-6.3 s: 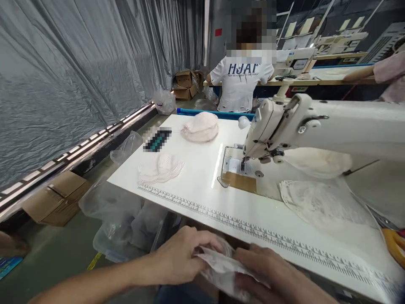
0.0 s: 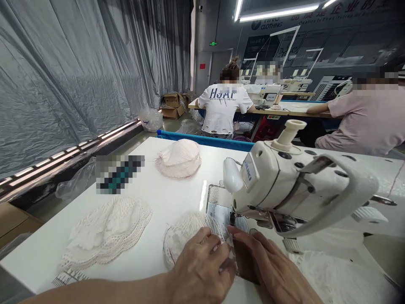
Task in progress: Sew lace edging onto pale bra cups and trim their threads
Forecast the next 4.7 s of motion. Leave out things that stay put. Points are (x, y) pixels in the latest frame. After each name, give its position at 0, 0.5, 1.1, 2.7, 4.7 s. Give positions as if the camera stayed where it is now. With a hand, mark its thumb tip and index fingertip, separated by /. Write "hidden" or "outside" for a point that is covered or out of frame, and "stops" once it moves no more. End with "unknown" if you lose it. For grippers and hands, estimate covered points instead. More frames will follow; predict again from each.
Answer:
pale bra cup with lace edging: (193, 236) (194, 232) (198, 217) (204, 207) outside
left hand: (232, 260)/(233, 263) (224, 251)/(228, 255) (225, 235)/(230, 233) (228, 231)/(231, 237) unknown
right hand: (253, 257)/(233, 231) (261, 258)/(236, 231) (255, 275)/(236, 251) (248, 286)/(236, 249) outside/(276, 278)

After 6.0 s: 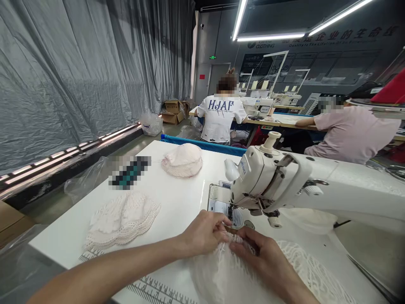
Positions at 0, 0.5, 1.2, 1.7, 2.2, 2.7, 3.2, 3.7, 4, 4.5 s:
pale bra cup with lace edging: (225, 269) (234, 261) (232, 247) (235, 238) (240, 226) (239, 227) (238, 226) stops
left hand: (234, 240)/(234, 228) (234, 228)/(240, 223) (227, 225)/(226, 232) (234, 231)/(228, 235) (236, 241)/(230, 244) (230, 233)/(232, 238) (231, 240)/(231, 248) (231, 238)/(228, 253) (227, 239)/(227, 255) (234, 242)/(230, 253)
right hand: (232, 239)/(242, 249) (255, 243)/(248, 232) (237, 248)/(235, 229) (243, 272)/(240, 244) (255, 244)/(248, 250) (255, 246)/(246, 249) (251, 251)/(242, 258) (250, 254)/(236, 255) (248, 255)/(238, 257) (247, 257)/(238, 255)

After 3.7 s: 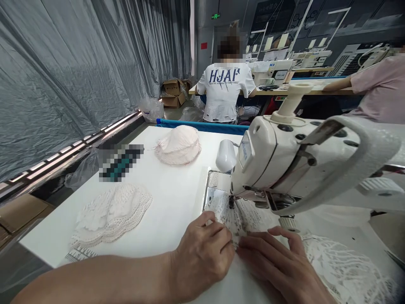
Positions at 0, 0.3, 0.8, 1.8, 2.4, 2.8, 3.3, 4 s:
pale bra cup with lace edging: (235, 220) (236, 219) (235, 219) (236, 218) (234, 215) (230, 200) (229, 199) (231, 196)
left hand: (227, 236)/(225, 252) (223, 237)/(223, 253) (232, 240)/(227, 252) (223, 228)/(227, 243) (233, 235)/(232, 244) (230, 218)/(231, 222) (228, 217)/(232, 217) (222, 202)/(224, 208)
right hand: (252, 255)/(235, 253) (249, 258)/(237, 256) (247, 260)/(237, 254) (256, 251)/(239, 248) (247, 255)/(240, 245) (238, 243)/(239, 213) (240, 246)/(238, 219) (246, 236)/(241, 217)

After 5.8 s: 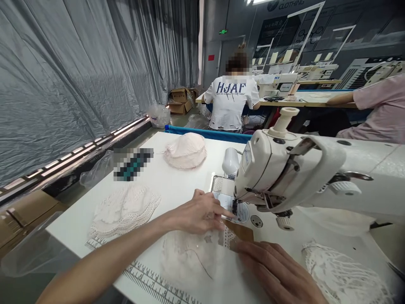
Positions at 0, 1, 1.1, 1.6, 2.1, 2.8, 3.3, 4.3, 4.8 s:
pale bra cup with lace edging: (197, 256) (198, 251) (198, 251) (201, 217) (207, 198) (207, 195) stops
left hand: (227, 228)/(236, 218) (220, 211)/(226, 210) (217, 206)/(227, 203) (219, 213)/(219, 220) (223, 199)/(219, 209) (230, 217)/(226, 224) (229, 219)/(230, 225) (230, 220)/(225, 228) (229, 212)/(225, 218)
right hand: (262, 274)/(236, 259) (250, 252)/(232, 244) (244, 253)/(229, 244) (246, 249)/(234, 234) (238, 246)/(236, 225) (239, 249)/(232, 231) (239, 251)/(233, 233) (238, 256)/(235, 233) (237, 250)/(236, 230)

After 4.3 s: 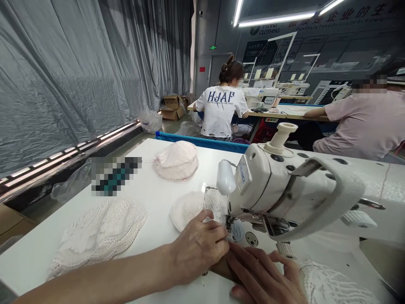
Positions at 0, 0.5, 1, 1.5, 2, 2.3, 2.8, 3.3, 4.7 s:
pale bra cup with lace edging: (198, 211) (199, 209) (179, 219) hidden hidden hidden hidden hidden hidden
left hand: (223, 241)/(218, 251) (222, 230)/(218, 237) (168, 238)/(167, 248) unknown
right hand: (233, 285)/(229, 256) (232, 277)/(230, 252) outside/(203, 278) unknown

